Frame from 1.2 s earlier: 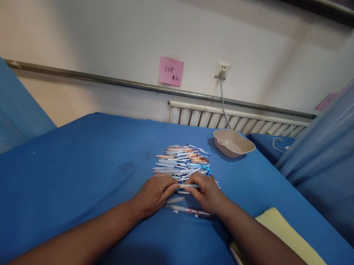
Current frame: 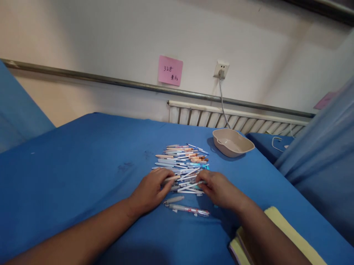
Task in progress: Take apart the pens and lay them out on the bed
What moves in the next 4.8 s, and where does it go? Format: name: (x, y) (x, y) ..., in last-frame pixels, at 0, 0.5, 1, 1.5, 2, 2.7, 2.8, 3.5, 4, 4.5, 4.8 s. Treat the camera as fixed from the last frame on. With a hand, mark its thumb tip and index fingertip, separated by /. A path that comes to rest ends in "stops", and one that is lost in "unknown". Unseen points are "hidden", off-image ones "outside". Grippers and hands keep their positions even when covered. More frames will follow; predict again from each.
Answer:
peach pen barrel: (173, 178) (176, 189) (178, 191) stops
grey pen with pink pattern: (188, 209) (188, 209) (187, 200) (183, 198) stops
left hand: (176, 182)/(177, 179) (178, 190)/(182, 189) (177, 190)/(182, 185) (178, 187)/(178, 187) (178, 190)/(182, 178) (174, 182)/(178, 176) (176, 184)/(179, 177) (173, 179)/(176, 171) (171, 175)/(173, 169) (173, 176)/(171, 177) (177, 185)/(174, 185)
right hand: (202, 185)/(197, 185) (201, 185)/(198, 184) (193, 204)/(188, 203) (191, 189)/(191, 191) (191, 190)/(191, 190) (199, 176)/(198, 176) (193, 181)/(191, 180) (192, 181)/(190, 176) (190, 192)/(185, 187) (195, 196)/(190, 194) (194, 197)/(188, 195)

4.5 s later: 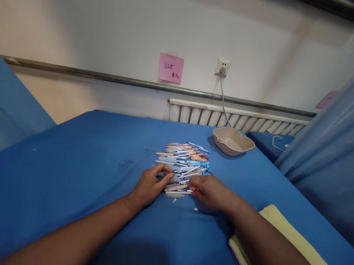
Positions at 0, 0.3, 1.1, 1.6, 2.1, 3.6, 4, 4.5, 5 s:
beige plastic basin: (233, 141) (233, 141) (233, 141) (233, 141) (233, 141) (232, 141) (238, 154) (241, 160) (241, 160)
left hand: (172, 174)/(171, 174) (176, 182)/(174, 183) (179, 190)/(181, 191) (199, 160)/(188, 162) (129, 104)/(158, 141) (181, 135)/(179, 148) (173, 164)/(169, 179) (176, 184)/(174, 187) (172, 197)/(172, 201)
right hand: (194, 193)/(190, 191) (194, 195)/(187, 192) (193, 194)/(193, 192) (213, 142)/(210, 147) (322, 116)/(261, 137) (229, 153)/(229, 148) (230, 167)/(230, 168) (197, 177)/(197, 179) (198, 198)/(195, 198)

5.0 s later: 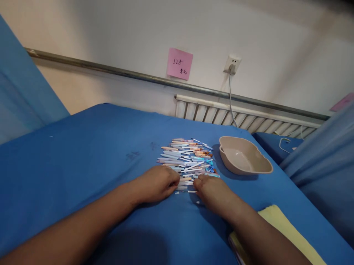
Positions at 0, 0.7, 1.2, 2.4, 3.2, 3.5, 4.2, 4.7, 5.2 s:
white ink refill: (191, 191) (191, 191) (191, 192) (190, 176) (192, 171) (194, 168) (200, 163) stops
translucent grey pen barrel: hidden hidden hidden hidden hidden hidden (182, 168) (180, 168) (184, 187)
left hand: (175, 187)/(175, 192) (179, 189)/(178, 191) (178, 182)/(180, 185) (186, 174)/(183, 175) (178, 190)/(177, 188) (182, 182)/(179, 183) (184, 170)/(183, 172) (184, 169)/(182, 167) (181, 190)/(183, 187)
right hand: (200, 191)/(197, 191) (197, 187)/(197, 189) (198, 194)/(193, 193) (194, 179)/(191, 178) (195, 174)/(194, 175) (197, 171)/(196, 172) (202, 167)/(202, 167) stops

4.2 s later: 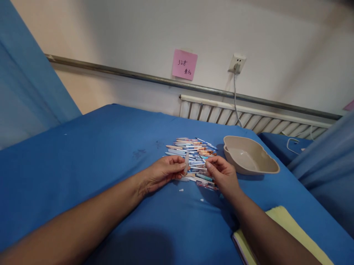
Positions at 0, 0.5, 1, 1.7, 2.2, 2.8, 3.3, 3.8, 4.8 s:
translucent grey pen barrel: (186, 163) (185, 163) (188, 183) stops
translucent grey pen barrel: hidden hidden hidden hidden (185, 162) (185, 165) (183, 166) (181, 168) (176, 167)
left hand: (188, 166)/(187, 168) (188, 165)/(187, 164) (185, 186)/(187, 184) (185, 176)/(182, 178) (186, 162)/(185, 167) (188, 163)/(185, 167) (188, 163)/(182, 164) (187, 162)/(182, 163) (171, 171)/(172, 171)

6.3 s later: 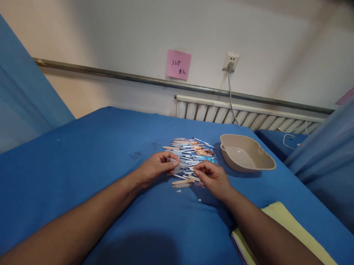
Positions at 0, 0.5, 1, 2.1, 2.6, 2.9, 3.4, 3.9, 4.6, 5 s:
white ink refill: (192, 169) (193, 175) (202, 185) (192, 179) (199, 172) (196, 174) (200, 169) (206, 164) (206, 166) (203, 175)
translucent grey pen barrel: (175, 162) (187, 177) (190, 187) (186, 188) (186, 185) (186, 185) (185, 185) (185, 184) (184, 176) (172, 169)
left hand: (180, 164)/(179, 164) (191, 180)/(188, 177) (195, 193)/(201, 190) (191, 181)/(198, 186) (191, 181)/(198, 186) (191, 181)/(197, 186) (190, 180)/(197, 185) (190, 179)/(196, 184) (188, 173)/(190, 176) (168, 174)/(170, 170)
right hand: (195, 172)/(195, 173) (196, 170)/(191, 174) (216, 161)/(195, 165) (199, 166)/(198, 172) (207, 160)/(206, 168) (202, 164)/(199, 170) (206, 160)/(205, 167) (212, 156)/(210, 162) (211, 156)/(210, 163) (206, 160)/(205, 169)

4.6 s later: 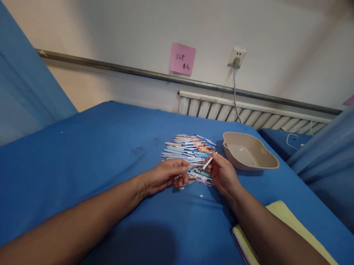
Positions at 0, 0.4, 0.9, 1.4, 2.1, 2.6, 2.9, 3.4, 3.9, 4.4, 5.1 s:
white ink refill: (209, 162) (205, 171) (203, 173) (203, 169) (211, 160) (206, 162) (207, 161) (210, 159) stops
translucent grey pen barrel: (185, 171) (174, 164) (177, 163) (177, 163) hidden hidden hidden hidden hidden hidden hidden
translucent grey pen barrel: hidden hidden hidden hidden (184, 178) (184, 179) (185, 178) (183, 174) (182, 171) (181, 163) (181, 156)
left hand: (190, 169)/(191, 171) (170, 168)/(172, 165) (164, 173)/(167, 173) (177, 175)/(170, 175) (187, 183)/(186, 185) (188, 188)/(183, 188) (189, 184)/(186, 187) (187, 175)/(189, 176) (186, 171)/(190, 170) (182, 161)/(182, 158) (179, 157)/(178, 154)
right hand: (213, 153)/(212, 159) (208, 156)/(207, 165) (205, 157)/(203, 166) (208, 155)/(202, 164) (220, 156)/(210, 157) (213, 157)/(206, 160) (214, 155)/(208, 159) (216, 154)/(212, 159) (212, 155)/(211, 160) (213, 155)/(212, 158) (215, 155)/(214, 157)

